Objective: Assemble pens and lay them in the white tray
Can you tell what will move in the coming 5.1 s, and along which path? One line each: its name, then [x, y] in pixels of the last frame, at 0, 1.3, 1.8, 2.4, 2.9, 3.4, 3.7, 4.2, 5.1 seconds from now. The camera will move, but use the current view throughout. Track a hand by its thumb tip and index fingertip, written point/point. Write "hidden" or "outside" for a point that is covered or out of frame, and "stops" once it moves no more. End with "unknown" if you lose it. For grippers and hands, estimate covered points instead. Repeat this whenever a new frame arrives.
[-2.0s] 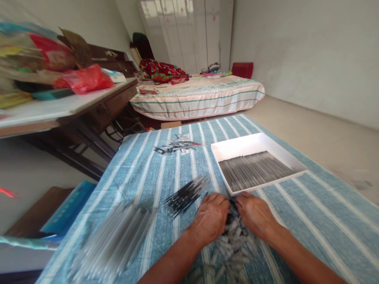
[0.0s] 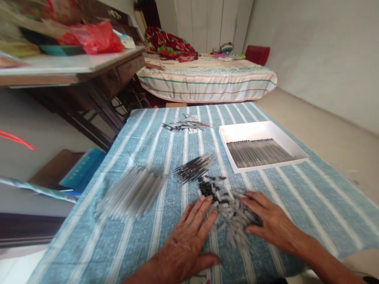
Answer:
pile of translucent pen caps: [232, 216] [217, 200] [212, 204] [211, 208] stops
translucent pen barrel: hidden hidden hidden hidden [149, 185] [164, 183] [172, 182] [178, 186] [178, 182]
left hand: [214, 262]/[218, 213] [213, 223]/[215, 206] [197, 193]/[202, 192] [156, 190]/[156, 193] [158, 190]/[160, 192] [164, 186]/[168, 186] [173, 185]/[179, 176] [182, 190]/[188, 181] [182, 185]/[184, 169]
right hand: [250, 223]/[240, 201] [220, 219]/[215, 198] [219, 189]/[216, 184] [206, 171]/[206, 177] [209, 175]/[205, 179] [208, 176]/[205, 180] [205, 170]/[207, 176] [205, 169]/[206, 176] [210, 165]/[209, 170]

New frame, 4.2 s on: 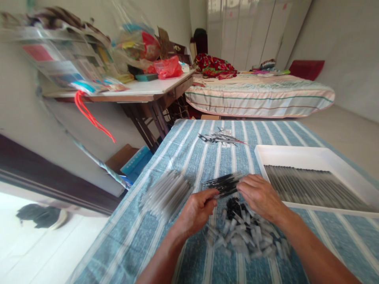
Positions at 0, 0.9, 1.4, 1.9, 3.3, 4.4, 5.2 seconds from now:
translucent pen barrel: [212, 198] [215, 195] [218, 201] [218, 201] [221, 208] stops
small black end plug: hidden hidden [236, 197] [232, 195] [229, 203] stops
left hand: [215, 203]/[222, 195] [219, 200]/[222, 183] [225, 204]/[230, 196] [227, 203]/[230, 196] [229, 209]/[231, 208] [228, 211]/[230, 209] [230, 213]/[229, 209]
right hand: [241, 188]/[240, 195] [248, 185]/[245, 189] [240, 199]/[238, 202] [234, 195]/[233, 193] [232, 203]/[230, 207] [227, 201]/[235, 213] [228, 200]/[238, 212]

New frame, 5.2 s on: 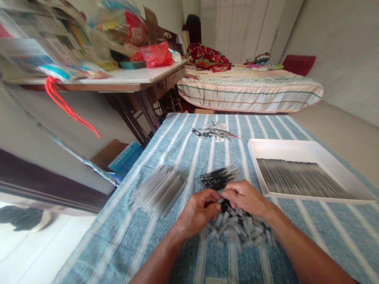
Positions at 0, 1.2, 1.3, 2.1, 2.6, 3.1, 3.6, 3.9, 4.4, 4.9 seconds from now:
translucent pen barrel: [213, 203] [215, 199] [215, 199] [201, 185] [201, 187] [203, 188] stops
small black end plug: [223, 199] [224, 194] [224, 194] [203, 173] [186, 177] [179, 178] stops
translucent pen cap: hidden hidden hidden hidden [242, 194] [228, 202] [225, 202] [224, 201] [219, 195] [220, 196]
left hand: [222, 207]/[222, 203] [218, 201]/[219, 205] [217, 201]/[218, 204] [210, 187]/[204, 193] [205, 184]/[203, 183] [201, 182]/[199, 183] [201, 182]/[200, 185] [203, 183]/[202, 185] [199, 182]/[198, 183] [201, 182]/[198, 184]
right hand: [220, 194]/[230, 206] [223, 189]/[236, 202] [223, 189]/[235, 202] [246, 202]/[248, 202] [245, 200]/[249, 201] [232, 208]/[235, 206] [230, 207]/[234, 207] [229, 206]/[231, 205] [220, 199]/[221, 201] [219, 200]/[221, 204]

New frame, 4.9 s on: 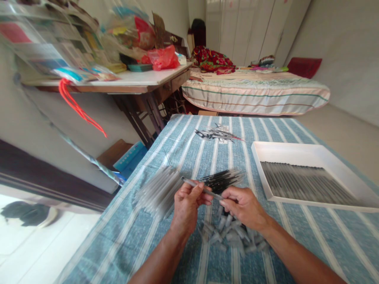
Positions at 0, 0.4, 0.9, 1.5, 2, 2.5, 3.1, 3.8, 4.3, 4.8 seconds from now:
translucent pen barrel: [205, 191] [211, 191] [294, 163] [305, 178] hidden hidden hidden hidden hidden hidden
small black end plug: [184, 179] [194, 178] [281, 149] hidden hidden hidden hidden hidden hidden hidden
translucent pen barrel: hidden hidden hidden hidden hidden hidden hidden [185, 187] [188, 188] [200, 195]
left hand: [203, 184]/[200, 186] [214, 187]/[213, 189] [219, 190]/[215, 191] [220, 191]/[217, 195] [219, 195]/[217, 198] [220, 205]/[220, 209] [198, 196]/[200, 200] [192, 196]/[191, 195] [190, 200]/[191, 197] [196, 203]/[200, 201]
right hand: [221, 203]/[223, 206] [223, 200]/[225, 207] [302, 171]/[301, 175] [301, 180]/[306, 187] unknown

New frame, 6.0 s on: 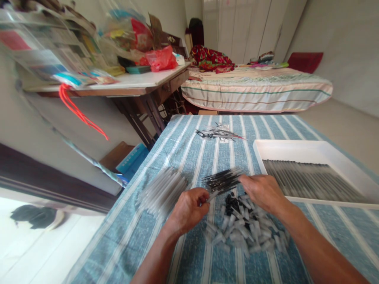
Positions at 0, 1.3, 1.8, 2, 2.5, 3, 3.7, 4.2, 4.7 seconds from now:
translucent pen barrel: [207, 198] [211, 193] [210, 193] [212, 193] [215, 198] [217, 200] [219, 204] stops
small black end plug: hidden hidden hidden [237, 197] [234, 188] [231, 191] [231, 194] [230, 198] [230, 199]
left hand: [205, 205]/[208, 206] [216, 201]/[211, 199] [215, 200]/[211, 196] [217, 200]/[213, 197] [221, 204]/[217, 202] [224, 208]/[219, 205] [225, 208]/[220, 210] [224, 210]/[221, 213] [222, 211]/[221, 213]
right hand: [247, 183]/[245, 186] [249, 190]/[251, 195] [242, 195]/[244, 199] [242, 197]/[242, 202] [235, 191]/[235, 189] [231, 192]/[231, 191] [231, 198]/[229, 195] [232, 199]/[231, 202] [231, 199]/[233, 204]

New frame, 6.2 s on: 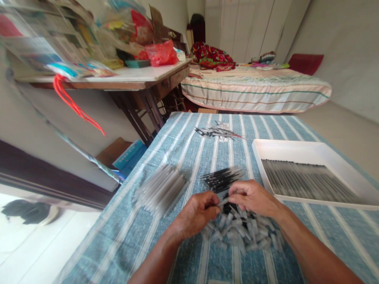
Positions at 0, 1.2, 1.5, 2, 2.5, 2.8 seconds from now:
translucent pen barrel: [218, 205] [218, 206] [216, 205] [206, 193] [199, 185] [202, 189]
small black end plug: [229, 199] [227, 200] [223, 194] [216, 184] [187, 170] [181, 172]
translucent pen cap: hidden hidden hidden hidden [238, 200] [227, 209]
left hand: [219, 211]/[219, 212] [218, 211]/[218, 213] [217, 207]/[220, 210] [213, 195]/[211, 197] [203, 183]/[199, 184] [200, 182]/[197, 182]
right hand: [227, 197]/[235, 205] [227, 198]/[236, 207] [226, 197]/[236, 206] [245, 192]/[249, 196] [244, 204]/[245, 210] [233, 212]/[236, 218]

